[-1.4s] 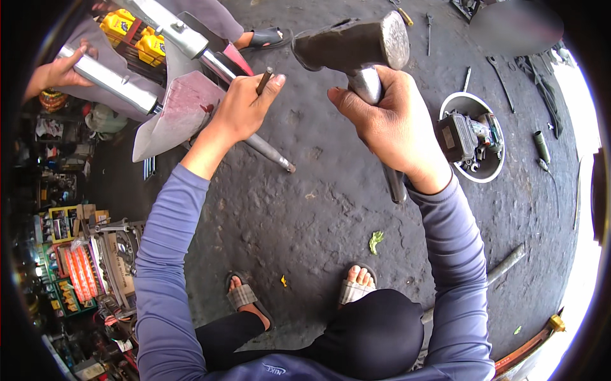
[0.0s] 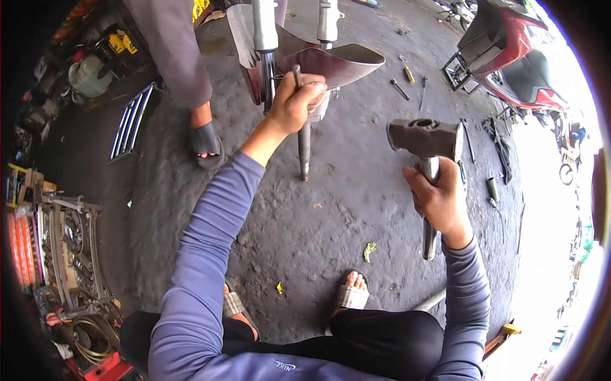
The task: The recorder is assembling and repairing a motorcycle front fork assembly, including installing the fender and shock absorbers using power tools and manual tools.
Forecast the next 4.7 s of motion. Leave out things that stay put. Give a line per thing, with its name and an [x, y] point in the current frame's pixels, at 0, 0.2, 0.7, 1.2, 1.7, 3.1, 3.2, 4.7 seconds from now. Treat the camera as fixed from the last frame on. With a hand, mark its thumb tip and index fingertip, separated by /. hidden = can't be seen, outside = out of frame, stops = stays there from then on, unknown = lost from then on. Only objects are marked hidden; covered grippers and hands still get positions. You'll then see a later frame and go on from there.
short steel sledgehammer: [430, 162] [425, 153] [342, 108] [507, 12] [448, 160] [376, 152] [397, 159] hidden
thin steel punch: [299, 80] [300, 90] [309, 100] [316, 110] [363, 138] [335, 140] [348, 150] [290, 104]
left hand: [322, 83]/[304, 100] [323, 94]/[304, 105] [324, 99]/[317, 107] [330, 111]/[313, 114] [371, 139]/[358, 140] [345, 129]/[339, 128] [355, 143]/[346, 143] [310, 111]/[287, 109]
right hand: [408, 172]/[418, 180] [399, 168]/[408, 175] [327, 134]/[344, 127] [368, 65]/[403, 66] [424, 159]/[431, 135] [377, 165]/[382, 161] [389, 166]/[397, 168] unknown

